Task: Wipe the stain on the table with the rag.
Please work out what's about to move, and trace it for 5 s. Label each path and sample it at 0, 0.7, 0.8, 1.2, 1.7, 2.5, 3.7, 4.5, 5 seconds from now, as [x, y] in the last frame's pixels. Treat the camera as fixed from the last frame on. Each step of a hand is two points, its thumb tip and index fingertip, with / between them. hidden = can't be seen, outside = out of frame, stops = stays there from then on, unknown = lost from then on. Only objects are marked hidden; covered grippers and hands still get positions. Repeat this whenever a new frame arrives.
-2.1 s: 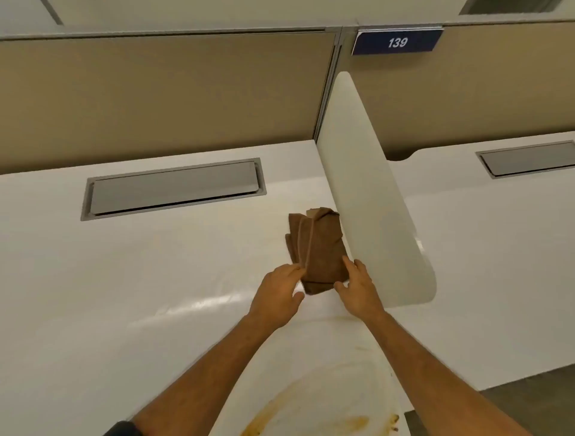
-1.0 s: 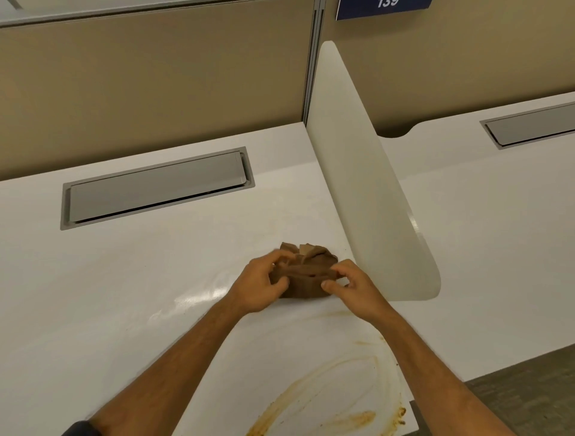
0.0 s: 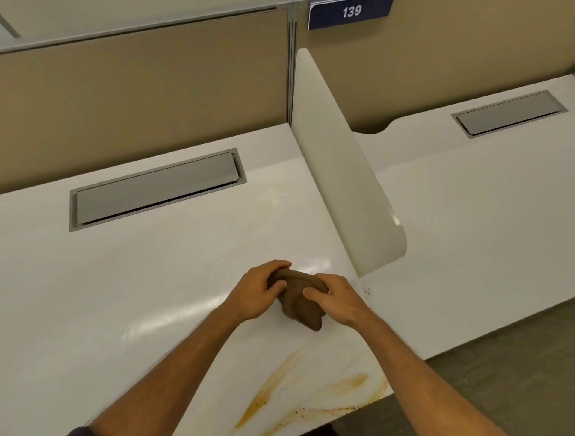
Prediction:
brown rag: [300, 297] outside outside [242, 430] [171, 421] outside outside [290, 410] [267, 375]
left hand: [281, 285]/[288, 266] outside outside outside/[111, 417] outside/[110, 416] outside/[103, 417] outside/[83, 419] [199, 422]/[192, 368] [201, 412]/[196, 367]
right hand: [306, 294]/[303, 298] outside outside outside/[254, 406] outside/[173, 402] outside/[207, 427] outside [268, 412]/[305, 389] [245, 390]/[267, 357]

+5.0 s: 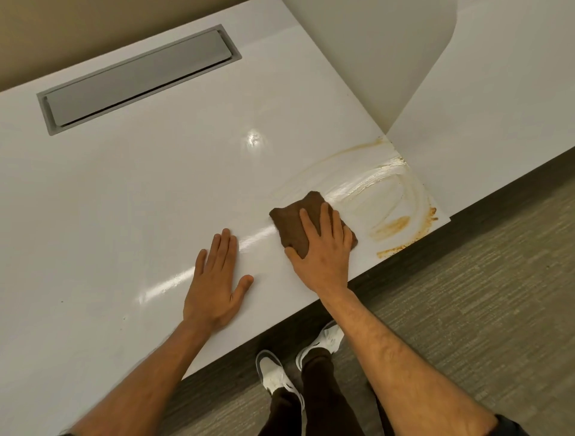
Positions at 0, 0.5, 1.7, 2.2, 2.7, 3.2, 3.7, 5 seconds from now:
brown rag: [309, 225] [323, 225] [272, 276] [385, 220] [280, 260] [433, 207] [382, 224] [315, 166]
right hand: [287, 249]/[304, 216] [312, 240]/[339, 220] [273, 298]/[265, 284] [375, 231]/[391, 208] [274, 283]/[276, 249] [426, 215]/[434, 204] [366, 244]/[389, 217] [322, 173]/[313, 155]

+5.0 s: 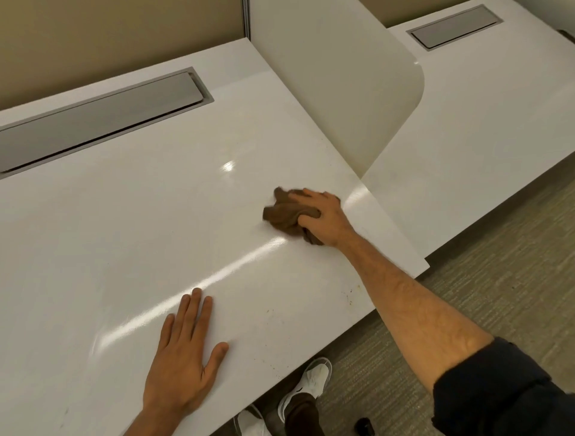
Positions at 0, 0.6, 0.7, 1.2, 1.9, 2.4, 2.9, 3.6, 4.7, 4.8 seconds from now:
brown rag: [293, 215] [345, 302] [371, 245] [353, 247] [236, 386] [308, 298] [169, 368] [261, 345] [384, 240] [377, 224]
left hand: [222, 339]/[207, 299] [222, 340]/[206, 298] [222, 341]/[207, 299] [222, 341]/[205, 298] [203, 341]/[200, 301] [159, 362]/[158, 322] outside/[80, 384] [150, 396]/[153, 341] [351, 198]/[336, 175] [350, 191]/[333, 168]
right hand: [300, 222]/[290, 203] [367, 281]/[353, 288] [392, 239]/[375, 242] [349, 267]/[338, 245] [230, 426]/[220, 403] [299, 313]/[307, 278] [157, 399]/[151, 368] [265, 372]/[261, 350] [376, 256]/[384, 237] [366, 236]/[374, 217]

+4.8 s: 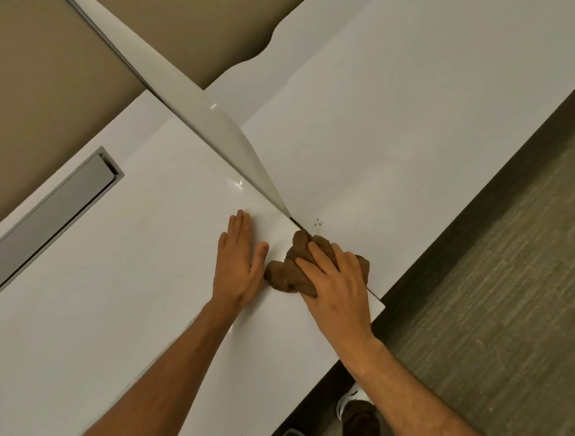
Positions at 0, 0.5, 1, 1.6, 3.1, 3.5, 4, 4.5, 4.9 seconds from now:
brown rag: [310, 265] [272, 235] [314, 234] [391, 287] [404, 345] [360, 352] [343, 370] [350, 362] [360, 366]
left hand: [260, 241]/[244, 215] [247, 241]/[243, 218] [265, 242]/[245, 214] [266, 242]/[245, 213] [272, 283]/[276, 248] [284, 380]/[302, 330] [284, 376]/[302, 330] [283, 376]/[303, 330] [285, 383]/[302, 330]
right hand: [300, 285]/[304, 259] [272, 248]/[264, 227] [313, 234]/[306, 223] [389, 275]/[377, 267] [407, 341]/[412, 327] [361, 350]/[365, 334] [348, 366]/[358, 351] [351, 358]/[362, 343] [363, 365]/[369, 348]

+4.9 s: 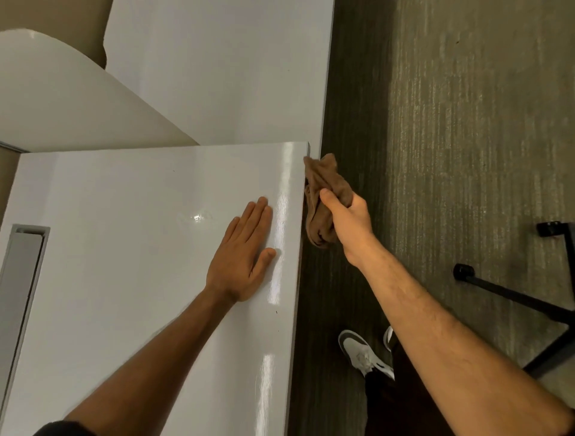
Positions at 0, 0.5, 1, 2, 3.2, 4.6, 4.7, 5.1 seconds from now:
brown rag: [325, 198] [334, 215] [326, 237] [315, 253] [322, 317] [307, 293] [308, 296] [312, 261]
right hand: [323, 190]/[324, 183] [327, 213]/[333, 200] [324, 239]/[328, 221] [312, 255]/[313, 235] [316, 310]/[337, 284] [300, 286]/[300, 265] [311, 283]/[313, 266] [306, 257]/[308, 244]

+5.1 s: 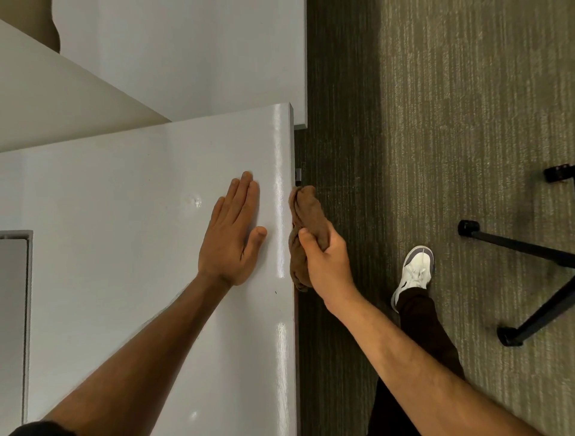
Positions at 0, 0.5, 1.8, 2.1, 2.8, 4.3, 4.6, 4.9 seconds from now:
brown rag: [307, 235] [304, 211] [183, 113] [206, 111] [189, 74] [208, 320] [200, 214] [135, 247]
left hand: [264, 221]/[250, 182] [266, 221]/[252, 182] [217, 195]/[185, 190] [218, 195]/[187, 192] [219, 197]/[187, 188] [181, 403]/[159, 394] outside outside
right hand: [300, 232]/[301, 218] [294, 207]/[296, 185] [179, 112]/[170, 112] [208, 116]/[187, 110] [183, 88]/[162, 86] [220, 322]/[189, 308] [196, 234]/[178, 201] [136, 277]/[115, 242]

